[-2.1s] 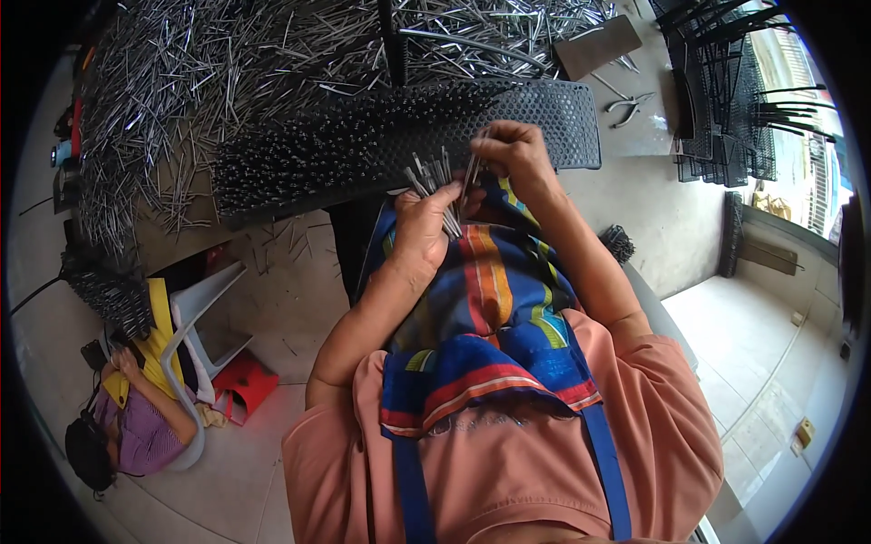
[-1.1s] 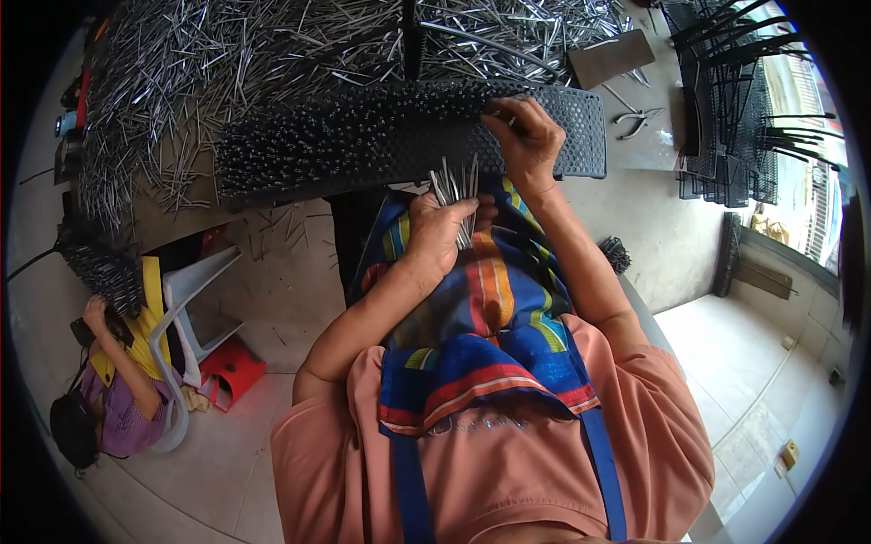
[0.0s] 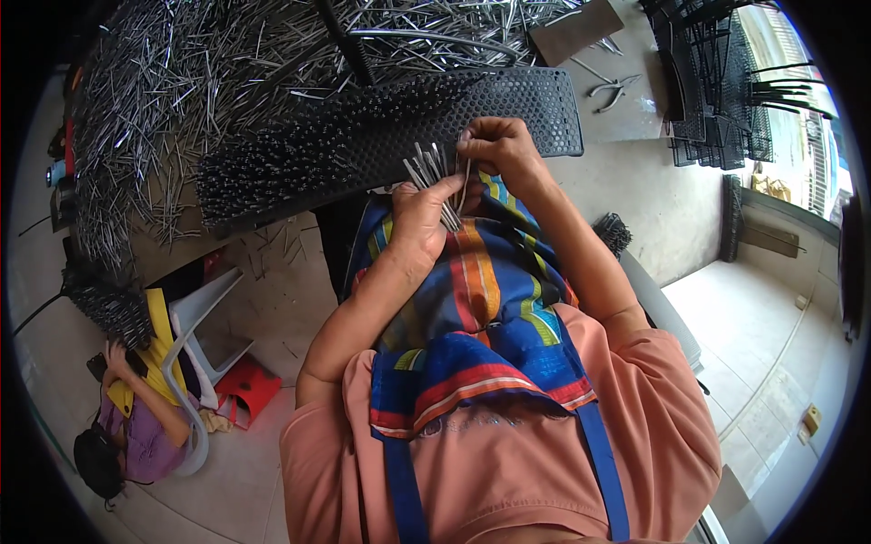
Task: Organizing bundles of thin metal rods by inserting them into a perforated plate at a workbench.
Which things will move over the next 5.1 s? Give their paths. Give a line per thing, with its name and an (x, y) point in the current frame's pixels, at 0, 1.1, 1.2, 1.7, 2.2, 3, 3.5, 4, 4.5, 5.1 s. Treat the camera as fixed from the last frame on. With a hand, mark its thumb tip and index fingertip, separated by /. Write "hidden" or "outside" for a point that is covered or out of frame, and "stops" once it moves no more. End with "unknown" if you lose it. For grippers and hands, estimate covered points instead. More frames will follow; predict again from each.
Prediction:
bundle of thin metal rods: (437, 185) (454, 203) (452, 197) (441, 185) (441, 184) (436, 187) (431, 188) stops
left hand: (465, 179)/(462, 162) (467, 214)/(473, 203) (464, 206)/(470, 193) (455, 183)/(455, 173) (458, 180)/(459, 166) (451, 189)/(449, 174) (446, 187)/(444, 176) stops
right hand: (460, 147)/(463, 145) (489, 89)/(495, 84) (483, 92)/(488, 85) (471, 102)/(468, 83) (465, 145)/(469, 143) (481, 104)/(483, 97) (474, 103)/(475, 95) (483, 104)/(484, 96) (472, 93)/(472, 82) (471, 101)/(471, 92)

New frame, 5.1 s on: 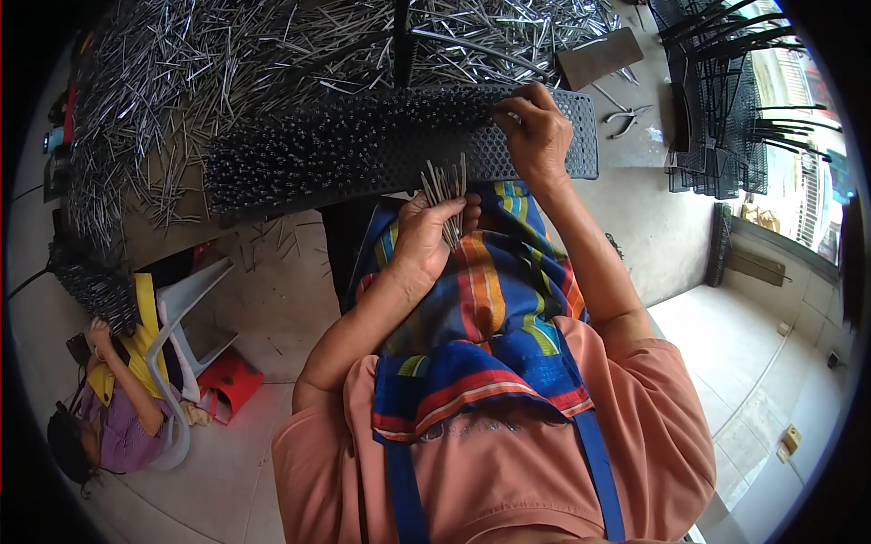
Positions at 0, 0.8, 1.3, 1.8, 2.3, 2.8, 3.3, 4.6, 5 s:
bundle of thin metal rods: (448, 199) (444, 198) (418, 222) (413, 219) (412, 211) (415, 215) (429, 208) (419, 213) (431, 213)
left hand: (461, 201)/(462, 186) (457, 199)/(457, 185) (429, 219)/(435, 207) (424, 216)/(427, 200) (423, 206)/(422, 194) (425, 212)/(428, 200) (439, 220)/(443, 198) (429, 210)/(433, 193) (437, 212)/(447, 203)
right hand: (500, 117)/(502, 107) (505, 131)/(512, 122) (454, 152)/(457, 153) (418, 127)/(420, 119) (409, 134)/(412, 125) (445, 131)/(449, 130) (431, 124)/(434, 118) (425, 151)/(431, 145) (437, 176)/(443, 179)

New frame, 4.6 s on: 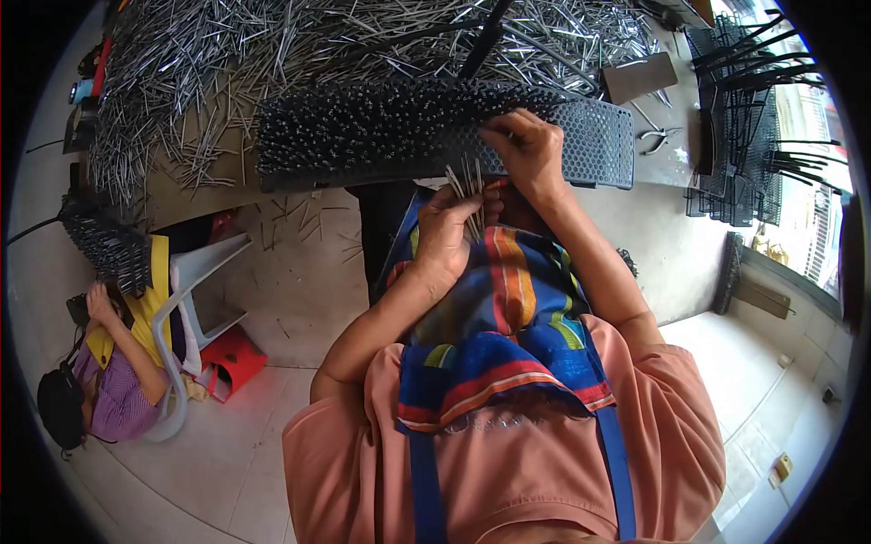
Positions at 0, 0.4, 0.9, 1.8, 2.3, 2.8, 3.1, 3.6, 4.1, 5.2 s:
bundle of thin metal rods: (470, 199) (482, 200) (471, 199) (471, 180) (475, 193) (471, 191) (470, 188) (471, 192) (470, 196) (489, 205)
left hand: (480, 197)/(486, 182) (488, 200)/(498, 193) (477, 195)/(486, 188) (477, 182)/(486, 174) (482, 187)/(489, 178) (479, 190)/(487, 182) (476, 186)/(485, 180) (475, 189)/(484, 182) (475, 190)/(484, 184) (498, 202)/(506, 190)
right hand: (485, 140)/(491, 134) (493, 165)/(498, 168) (512, 119)/(515, 113) (491, 121)/(488, 113) (499, 128)/(487, 97) (496, 115)/(494, 107) (496, 120)/(492, 105) (498, 120)/(500, 110) (494, 125)/(505, 123) (530, 120)/(535, 114)

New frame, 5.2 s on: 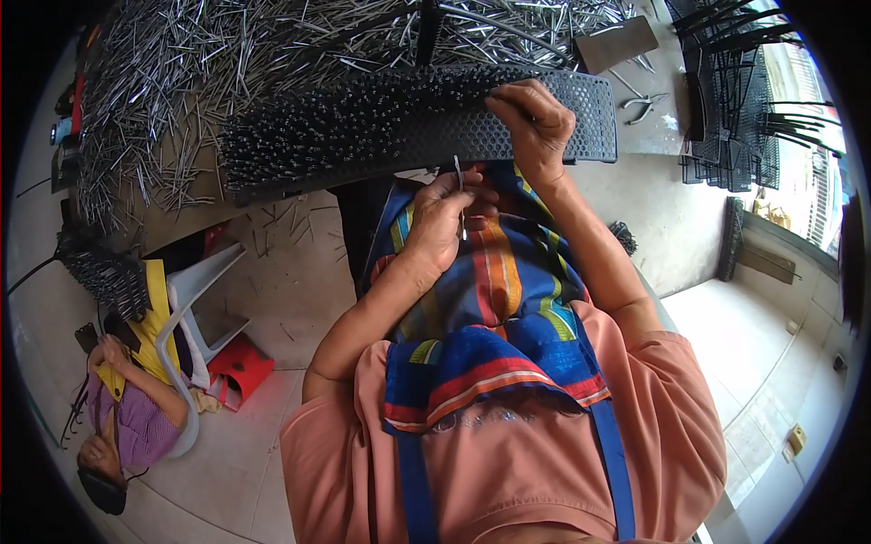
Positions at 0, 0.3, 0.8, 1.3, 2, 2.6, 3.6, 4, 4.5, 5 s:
left hand: (470, 191)/(478, 177) (471, 188)/(479, 175) (471, 190)/(479, 176) (472, 178)/(482, 163) (471, 152)/(468, 132) (470, 152)/(467, 132) (210, 75)/(208, 53) (258, 68)/(234, 38) (222, 73)/(207, 69) (263, 96)/(255, 54)
right hand: (492, 102)/(496, 95) (485, 103)/(487, 94) (481, 110)/(483, 100) (483, 107)/(480, 94) (512, 97)/(518, 95) (504, 105)/(510, 101) (503, 137)/(508, 134) (507, 144)/(510, 140) stops

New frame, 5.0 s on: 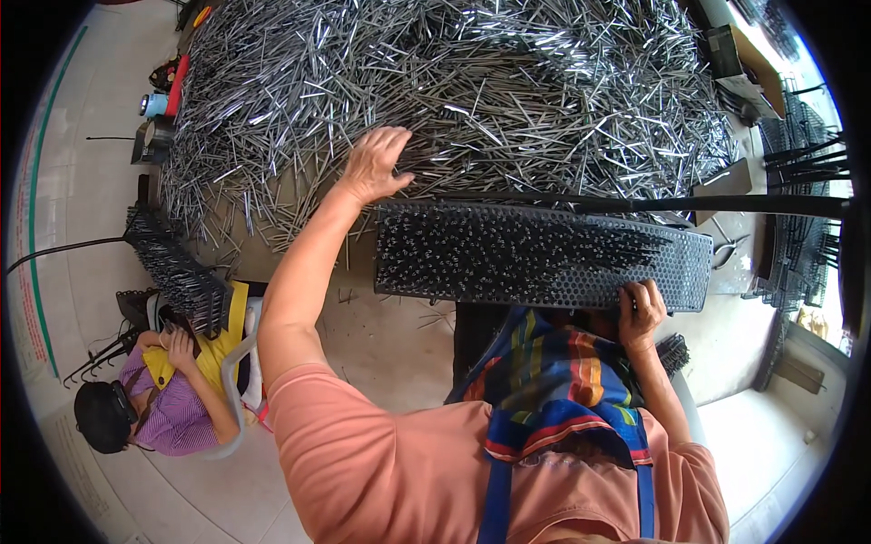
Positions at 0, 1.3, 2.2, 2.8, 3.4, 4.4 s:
thick bundle of thin metal rods: hidden hidden hidden (469, 77) (440, 35) (669, 68)
left hand: (407, 173)/(409, 128) (412, 162)/(433, 111) (473, 111)/(482, 74) (487, 108)/(486, 87) (450, 60)/(442, 50) (709, 104)/(693, 63)
right hand: (626, 290)/(630, 288) (623, 289)/(628, 288) (622, 292)/(627, 291) (621, 292)/(626, 291) (619, 290)/(624, 289) (687, 90)/(661, 74)

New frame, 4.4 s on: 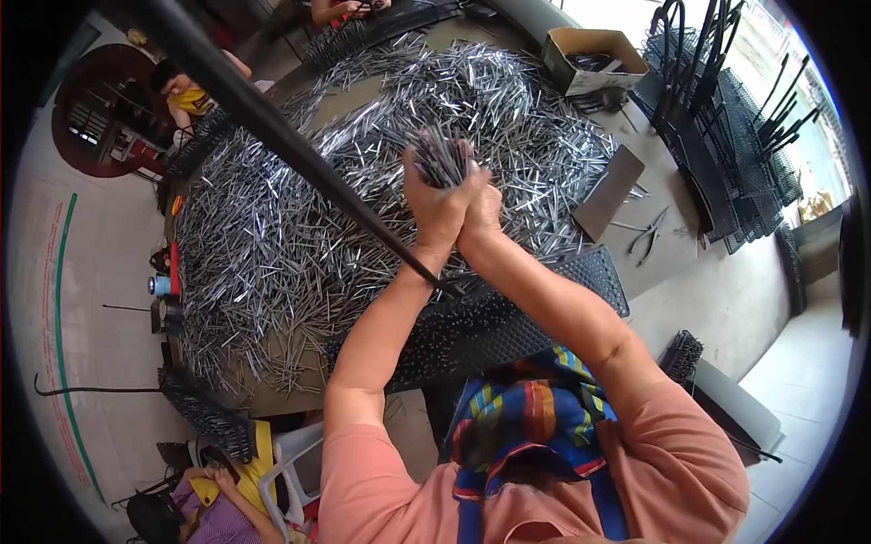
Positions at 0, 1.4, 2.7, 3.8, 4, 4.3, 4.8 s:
thick bundle of thin metal rods: (438, 159) (395, 339) (531, 399) (507, 394) (509, 388) (504, 384) (506, 378)
left hand: (471, 164)/(445, 143) (410, 326)/(385, 309) (549, 412)/(552, 383) (523, 395)/(524, 377) (524, 394)/(525, 375) (524, 394)/(520, 376) (524, 384)/(519, 365)
right hand: (470, 158)/(452, 160) (496, 290)/(455, 300) (558, 370)/(548, 382) (552, 345)/(550, 349) (547, 316)/(543, 314) (540, 310)/(536, 307) (525, 312)/(522, 304)

